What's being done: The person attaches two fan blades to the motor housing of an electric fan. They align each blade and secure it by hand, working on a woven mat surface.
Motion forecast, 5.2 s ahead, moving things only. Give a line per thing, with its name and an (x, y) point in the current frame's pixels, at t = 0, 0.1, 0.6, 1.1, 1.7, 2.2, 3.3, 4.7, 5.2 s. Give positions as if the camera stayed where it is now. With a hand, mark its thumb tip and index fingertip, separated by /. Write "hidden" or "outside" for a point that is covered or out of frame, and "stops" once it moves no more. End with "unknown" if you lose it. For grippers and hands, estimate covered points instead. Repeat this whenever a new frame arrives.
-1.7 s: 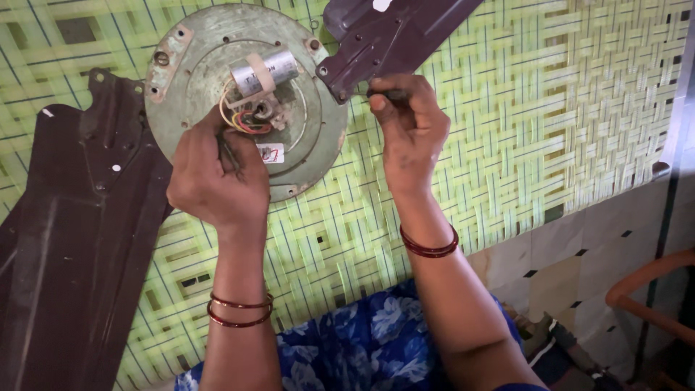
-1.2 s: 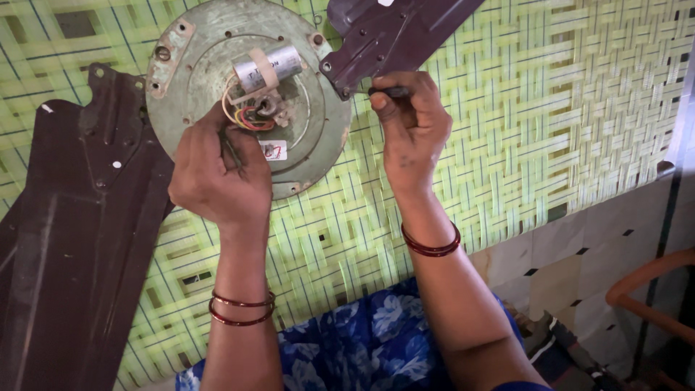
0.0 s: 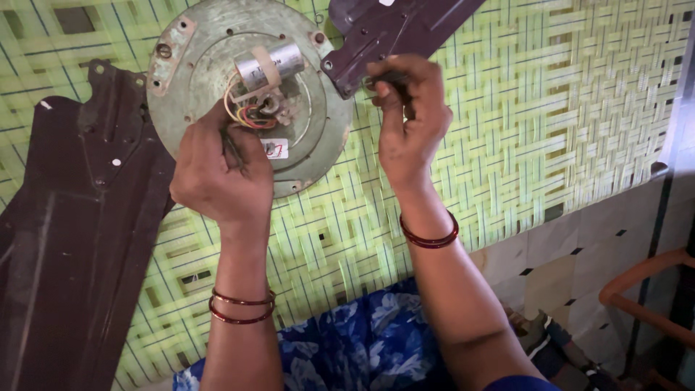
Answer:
right hand: (388, 76)/(392, 61) (388, 77)/(394, 49) (375, 84)/(392, 72) (380, 83)/(396, 73) (380, 82)/(397, 69) (377, 83)/(395, 69) (377, 79)/(394, 68) stops

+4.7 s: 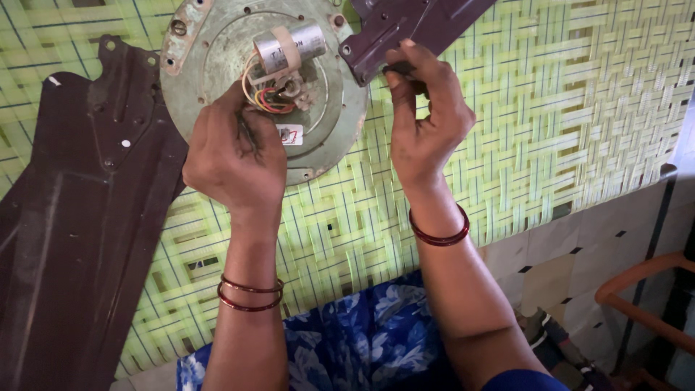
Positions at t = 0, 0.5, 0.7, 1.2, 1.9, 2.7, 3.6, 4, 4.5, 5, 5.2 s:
left hand: (247, 106)/(244, 79) (245, 111)/(243, 82) (195, 122)/(195, 82) (171, 122)/(181, 95) (171, 115)/(185, 94) stops
right hand: (394, 69)/(407, 42) (396, 64)/(414, 47) (404, 64)/(413, 53) (409, 63)/(419, 56) (416, 61)/(422, 47) (402, 65)/(417, 47) (409, 68)/(412, 50) (408, 71)/(409, 55) (405, 66)/(415, 49) (402, 72)/(420, 58) (411, 66)/(424, 54)

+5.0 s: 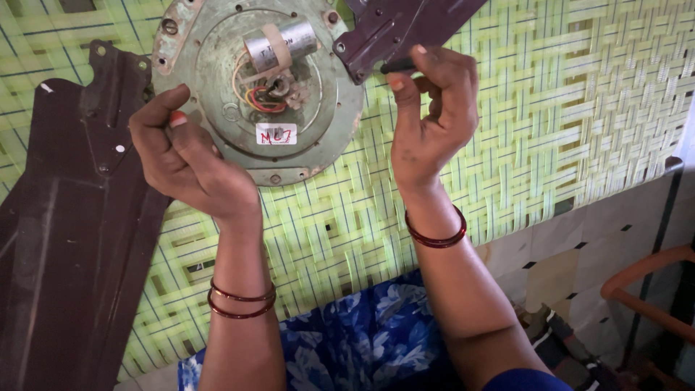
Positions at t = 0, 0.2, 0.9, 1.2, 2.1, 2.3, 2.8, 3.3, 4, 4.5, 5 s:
small black-handled screwdriver: (397, 66) (400, 65) (398, 68) (397, 74) (400, 67) (400, 66) (414, 67) (400, 95) (394, 95) (393, 98) (394, 101)
right hand: (397, 72)/(415, 57) (406, 65)/(419, 53) (412, 67)/(409, 57) (398, 65)/(407, 63) (403, 72)/(412, 50) (404, 64)/(416, 42) (418, 64)/(427, 44) (356, 87)/(374, 78) (356, 92)/(375, 73) (360, 82)/(373, 72) (362, 79)/(370, 72)

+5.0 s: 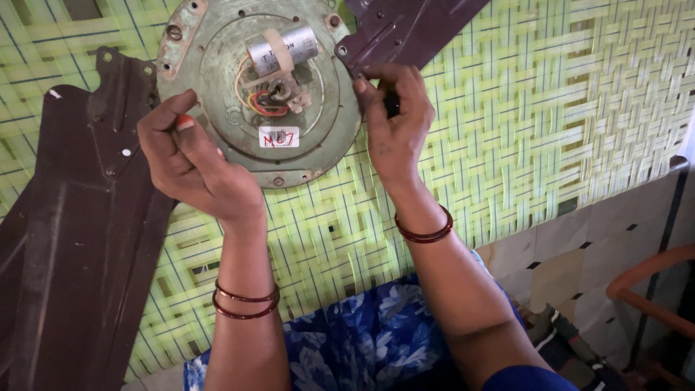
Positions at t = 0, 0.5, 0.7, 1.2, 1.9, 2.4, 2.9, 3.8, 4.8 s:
small black-handled screwdriver: (391, 101) (389, 101) (387, 104) (388, 105) (387, 104) (389, 106) (390, 106) (386, 101) (393, 128)
small metal screw: (361, 76) (361, 75) (362, 77) (363, 76) (362, 74) (364, 74) (365, 75) (363, 73) (340, 139)
left hand: (178, 123)/(188, 101) (178, 123)/(188, 103) (179, 124)/(188, 102) (179, 123)/(189, 103) (180, 123)/(189, 100) (178, 122)/(189, 99) (180, 123)/(189, 100) (237, 114)/(245, 128) (304, 116)/(338, 93)
right hand: (358, 80)/(366, 72) (358, 76)/(366, 73) (350, 87)/(374, 67) (352, 87)/(372, 69) (361, 85)/(367, 70) (359, 86)/(375, 59) (357, 86)/(377, 66) (358, 78)/(366, 70) (360, 126)/(352, 107)

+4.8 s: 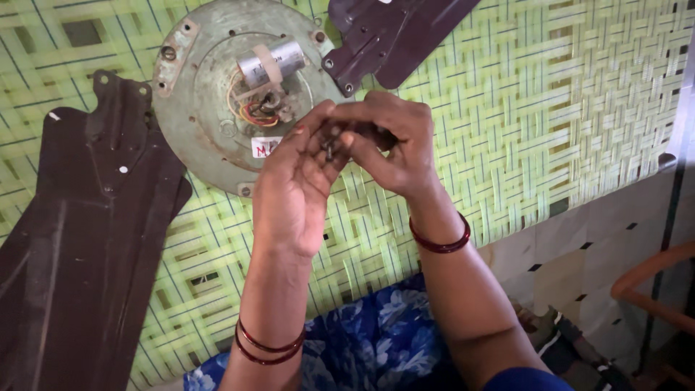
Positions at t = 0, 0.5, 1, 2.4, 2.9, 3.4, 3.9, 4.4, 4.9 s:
round grey-green fan motor housing: (251, 98) (251, 98) (253, 98) (241, 90) (246, 90) (250, 95) (246, 100) (270, 106) (269, 105)
dark brown fan blade with white streak: (413, 17) (413, 14) (423, 11) (424, 14) (504, 28) (458, 16) (446, 19) (455, 16) (463, 24)
small black-handled screwdriver: (383, 135) (415, 95) hidden (432, 84) (452, 105) (476, 94) (481, 92) (485, 90) (489, 88)
left hand: (297, 126)/(330, 103) (251, 129)/(254, 167) (298, 130)/(209, 83) (247, 120)/(213, 92) (252, 117)/(227, 87) (271, 131)/(237, 96) (181, 127)/(155, 125) (242, 175)/(210, 201) (219, 154)/(181, 151)
right hand: (351, 134)/(342, 116) (388, 68)/(387, 97) (408, 72)/(401, 85) (414, 68)/(409, 60) (436, 88)/(437, 88) (454, 76)/(451, 78) (431, 79)/(428, 86) (437, 79)/(428, 78) (468, 84)/(462, 84)

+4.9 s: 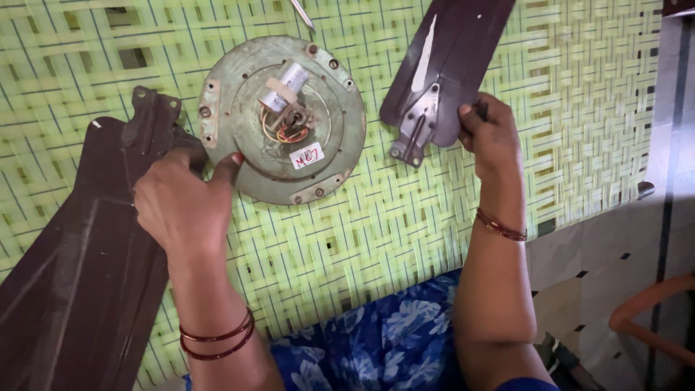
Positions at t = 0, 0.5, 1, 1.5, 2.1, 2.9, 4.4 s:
round grey-green fan motor housing: (282, 119) (287, 121) (285, 117) (268, 131) (258, 133) stops
dark brown fan blade with white streak: (456, 54) (448, 51) (448, 51) (448, 51) (446, 48) (438, 53) (420, 53)
small black-handled screwdriver: (481, 111) (371, 156) (374, 139) hidden hidden hidden hidden
left hand: (235, 162)/(200, 159) (246, 162)/(210, 162) (252, 147)/(209, 138) (305, 149)/(248, 124) (283, 141)/(242, 114) (291, 129)/(219, 86) (361, 159)/(351, 163)
right hand: (462, 107)/(457, 107) (342, 163)/(359, 153) (348, 139)/(363, 104) (330, 155)/(345, 119) (427, 104)/(458, 103) (383, 146)/(412, 134) (420, 86)/(407, 100)

